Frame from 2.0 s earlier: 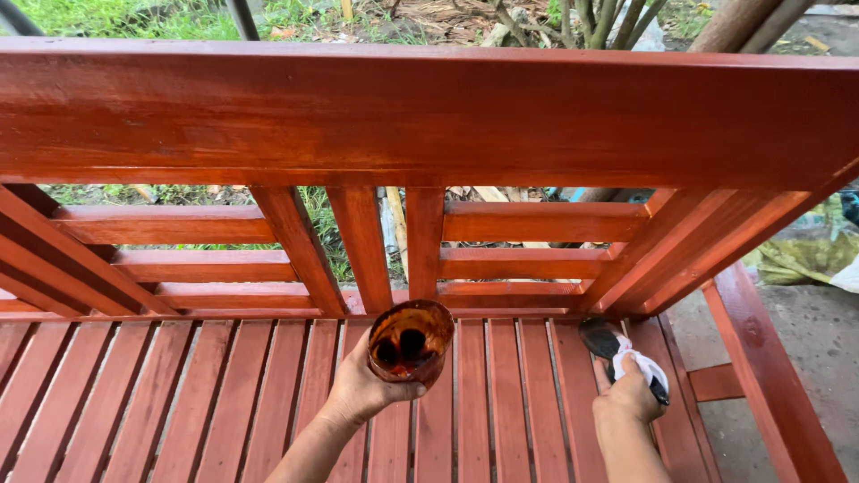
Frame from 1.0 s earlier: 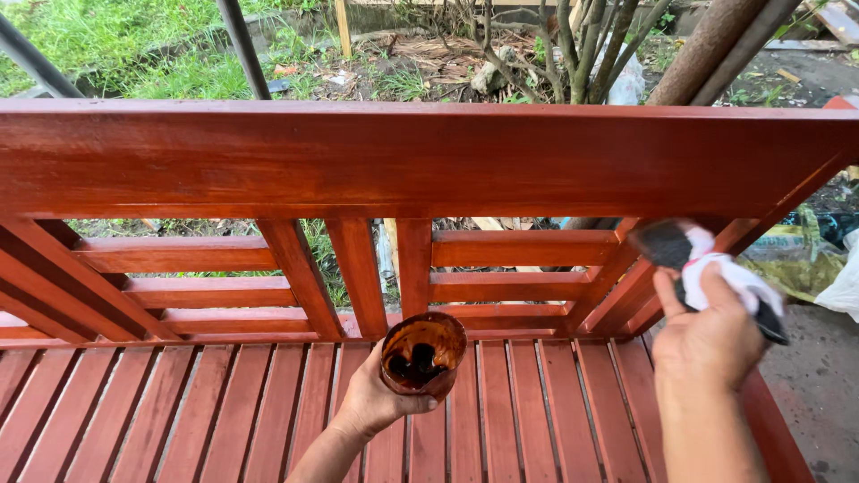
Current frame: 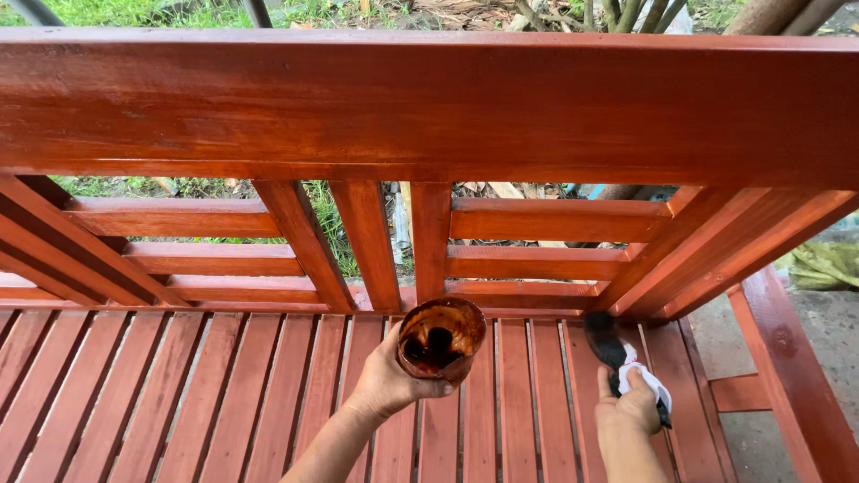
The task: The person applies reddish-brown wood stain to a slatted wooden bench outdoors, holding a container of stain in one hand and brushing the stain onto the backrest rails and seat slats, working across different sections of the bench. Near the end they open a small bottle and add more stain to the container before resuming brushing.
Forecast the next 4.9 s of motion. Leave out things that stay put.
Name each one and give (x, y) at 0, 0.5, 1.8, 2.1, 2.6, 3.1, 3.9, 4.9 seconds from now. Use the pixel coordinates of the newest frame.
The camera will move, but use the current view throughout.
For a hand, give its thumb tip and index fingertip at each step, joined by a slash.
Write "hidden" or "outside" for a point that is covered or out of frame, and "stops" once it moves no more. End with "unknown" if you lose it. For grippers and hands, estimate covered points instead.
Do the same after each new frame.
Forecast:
cut plastic stain cup: (440, 342) (430, 341) (404, 340) (402, 339) (404, 340) (383, 342) (374, 324) (457, 310)
black paintbrush wrapped in white cloth: (625, 366) (624, 370) (573, 354) (503, 352) (560, 352) (457, 347) (444, 359) (661, 365)
left hand: (454, 389)/(431, 323) (444, 389)/(420, 322) (417, 384)/(396, 324) (414, 384)/(393, 322) (416, 386)/(395, 324) (398, 388)/(378, 329) (388, 370)/(368, 310) (470, 354)/(451, 295)
right hand: (634, 367)/(638, 369) (635, 368)/(640, 364) (568, 377)/(560, 362) (497, 354)/(500, 346) (555, 376)/(550, 361) (459, 377)/(448, 370) (443, 381)/(441, 377) (666, 359)/(677, 361)

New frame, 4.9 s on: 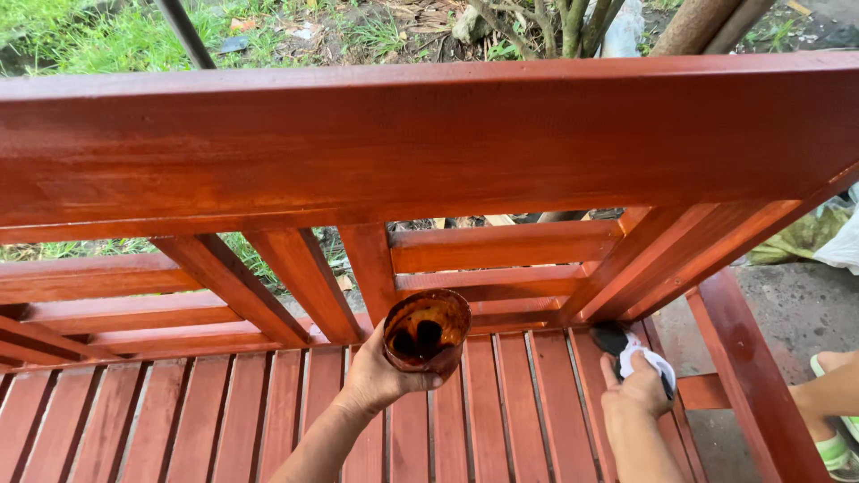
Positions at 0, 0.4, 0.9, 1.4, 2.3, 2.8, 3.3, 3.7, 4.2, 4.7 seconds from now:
cut plastic stain cup: (425, 333) (441, 333) (471, 333) (467, 332) (462, 333) (467, 329) (476, 330) (467, 334) (470, 330) (468, 326)
black paintbrush wrapped in white cloth: (634, 358) (652, 346) (800, 288) (678, 330) (684, 316) (771, 302) (665, 347) (639, 365) (731, 319) (720, 297)
left hand: (441, 381)/(418, 316) (452, 384)/(432, 315) (479, 386)/(458, 306) (474, 384)/(454, 307) (470, 386)/(453, 308) (475, 382)/(457, 305) (483, 382)/(466, 309) (473, 387)/(455, 310) (478, 384)/(462, 308) (479, 377)/(462, 305)
right hand: (638, 353)/(648, 352) (663, 338)/(670, 333) (837, 295)/(836, 280) (692, 338)/(688, 327) (704, 309)/(708, 303) (802, 319)/(792, 295) (676, 350)/(674, 341) (643, 361)/(653, 377) (741, 313)/(760, 303) (694, 307)/(714, 320)

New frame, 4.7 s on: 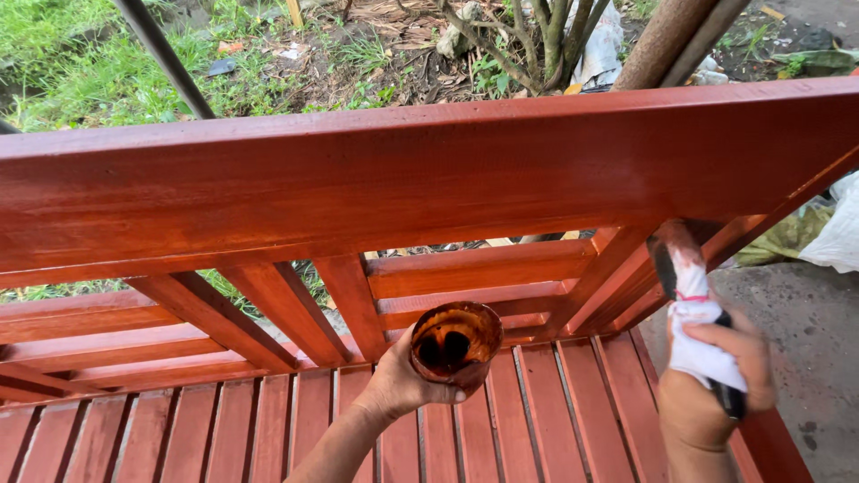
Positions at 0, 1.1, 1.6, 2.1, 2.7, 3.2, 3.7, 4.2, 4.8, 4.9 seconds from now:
cut plastic stain cup: (455, 345) (449, 342) (445, 339) (437, 347) (407, 344) (390, 360) (369, 382) (398, 370) (414, 357) (423, 358)
black paintbrush wrapped in white cloth: (695, 311) (643, 344) (685, 325) (612, 383) (562, 328) (563, 318) (579, 360) (609, 279) (624, 275) (613, 255)
left hand: (466, 397)/(449, 323) (458, 396)/(438, 319) (452, 394)/(436, 314) (446, 403)/(428, 325) (416, 404)/(401, 320) (400, 419)/(384, 334) (384, 448)/(366, 355) (413, 439)/(391, 344) (428, 427)/(406, 331) (439, 427)/(415, 330)
right hand: (672, 321)/(691, 334) (647, 353)/(666, 344) (710, 352)/(703, 317) (624, 390)/(628, 384) (556, 358)/(544, 346) (563, 328)/(563, 317) (573, 385)/(576, 385) (612, 300)/(609, 285) (629, 294)/(628, 277) (615, 259)/(614, 246)

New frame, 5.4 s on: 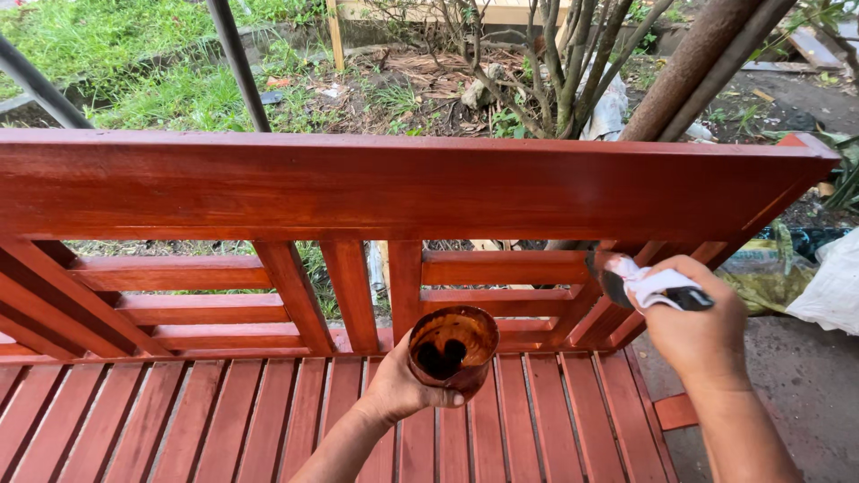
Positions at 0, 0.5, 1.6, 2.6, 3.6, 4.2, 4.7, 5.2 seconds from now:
cut plastic stain cup: (452, 349) (485, 353) (521, 362) (533, 353) (518, 353) (500, 353) (491, 362) (499, 381)
black paintbrush wrapped in white cloth: (644, 284) (532, 375) (729, 317) (639, 347) (624, 365) (635, 392) (549, 386) (595, 405)
left hand: (465, 402)/(445, 326) (487, 408)/(472, 319) (514, 414)/(497, 341) (521, 409)/(512, 339) (512, 411)/(502, 347) (495, 410)/(482, 346) (489, 412)/(466, 343) (500, 435)/(470, 357)
right hand: (634, 286)/(641, 283) (551, 403)/(538, 380) (716, 329)/(737, 341) (634, 351)/(641, 345) (616, 367)/(627, 363) (640, 386)/(656, 395) (544, 387)/(556, 386) (580, 435)/(579, 409)

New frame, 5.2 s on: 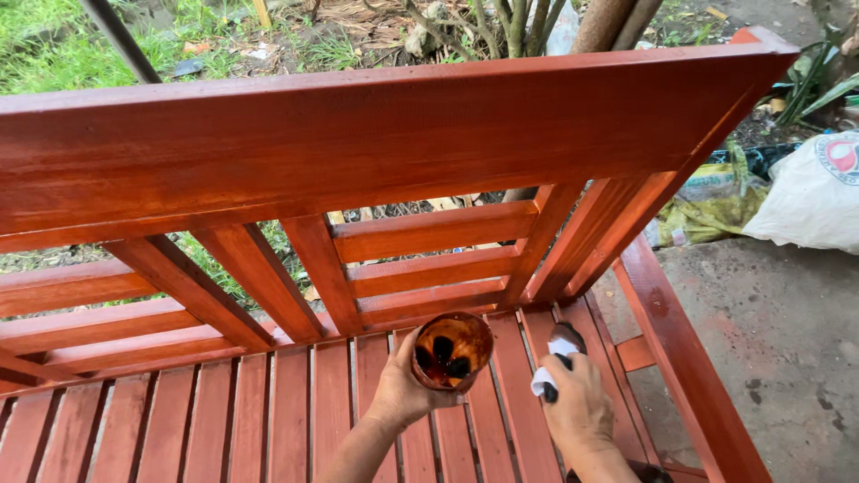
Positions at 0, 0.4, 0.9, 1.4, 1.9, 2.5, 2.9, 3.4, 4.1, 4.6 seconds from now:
cut plastic stain cup: (451, 352) (464, 359) (486, 364) (471, 369) (488, 380) (488, 380) (488, 380) (488, 380) (488, 380) hidden
black paintbrush wrapped in white cloth: (558, 358) (564, 382) (476, 391) (481, 403) (481, 403) (481, 403) (481, 403) (481, 403) (481, 403) hidden
dark glass bottle with silver cap: hidden outside outside outside outside (631, 482) outside outside outside outside
left hand: (463, 403)/(426, 326) (468, 410)/(447, 328) (470, 382)/(464, 344) (464, 406)/(426, 372) outside/(635, 433) outside/(644, 471) outside outside outside outside
right hand: (547, 389)/(543, 364) (556, 400)/(568, 385) (474, 421)/(481, 366) outside/(651, 460) outside outside outside outside outside outside

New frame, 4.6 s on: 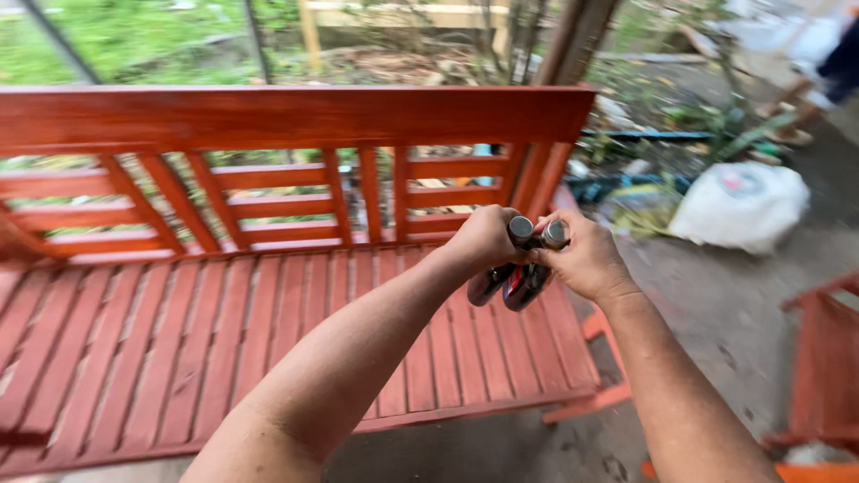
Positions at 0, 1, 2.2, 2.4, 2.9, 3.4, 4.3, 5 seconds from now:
dark glass bottle with silver cap: (495, 268) (4, 444) outside outside outside outside outside outside
dark bottle with red and blue label: (530, 275) outside outside outside outside outside outside outside
left hand: (530, 263)/(523, 236) (38, 392)/outside outside outside outside outside outside outside
right hand: (526, 258)/(541, 232) outside outside outside outside outside outside outside

